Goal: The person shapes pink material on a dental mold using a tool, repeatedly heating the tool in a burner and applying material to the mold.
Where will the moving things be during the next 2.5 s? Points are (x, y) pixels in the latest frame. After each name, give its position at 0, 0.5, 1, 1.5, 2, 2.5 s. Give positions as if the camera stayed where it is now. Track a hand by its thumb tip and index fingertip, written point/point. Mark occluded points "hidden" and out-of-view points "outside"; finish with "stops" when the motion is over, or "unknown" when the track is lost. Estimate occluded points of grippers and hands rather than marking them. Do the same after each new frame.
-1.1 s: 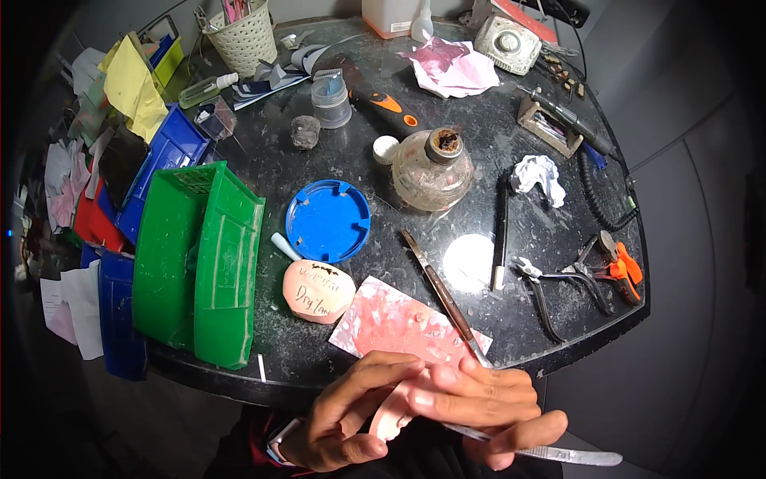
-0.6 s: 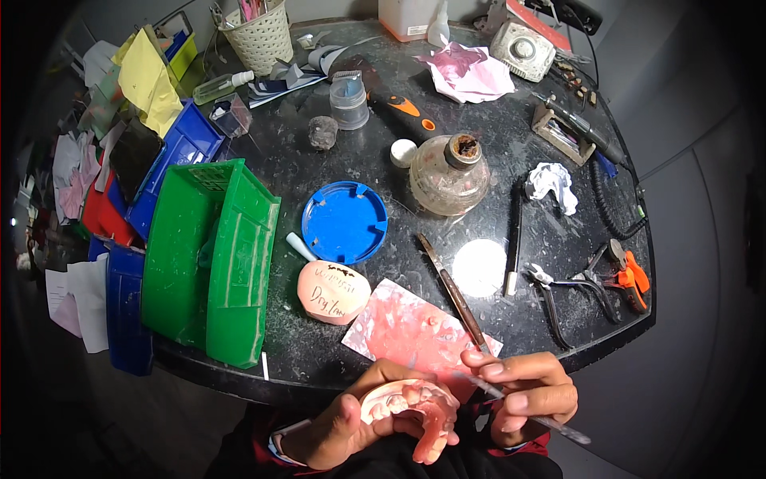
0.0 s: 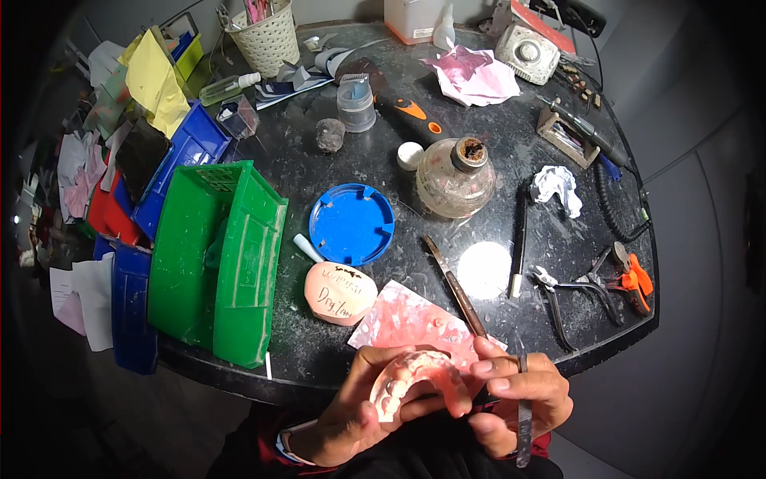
flat steel scalpel: (524, 406) (500, 404) (493, 395) (493, 391) (503, 405) (507, 399)
left hand: (362, 409)/(414, 339) (395, 438)/(392, 345) (376, 424)/(406, 339) (375, 407)/(398, 337) (366, 389)/(402, 341) (378, 376)/(414, 342)
right hand: (467, 416)/(497, 379) (441, 385)/(474, 365) (428, 382)/(458, 348) (433, 378)/(461, 342) (444, 391)/(474, 355) (450, 384)/(475, 349)

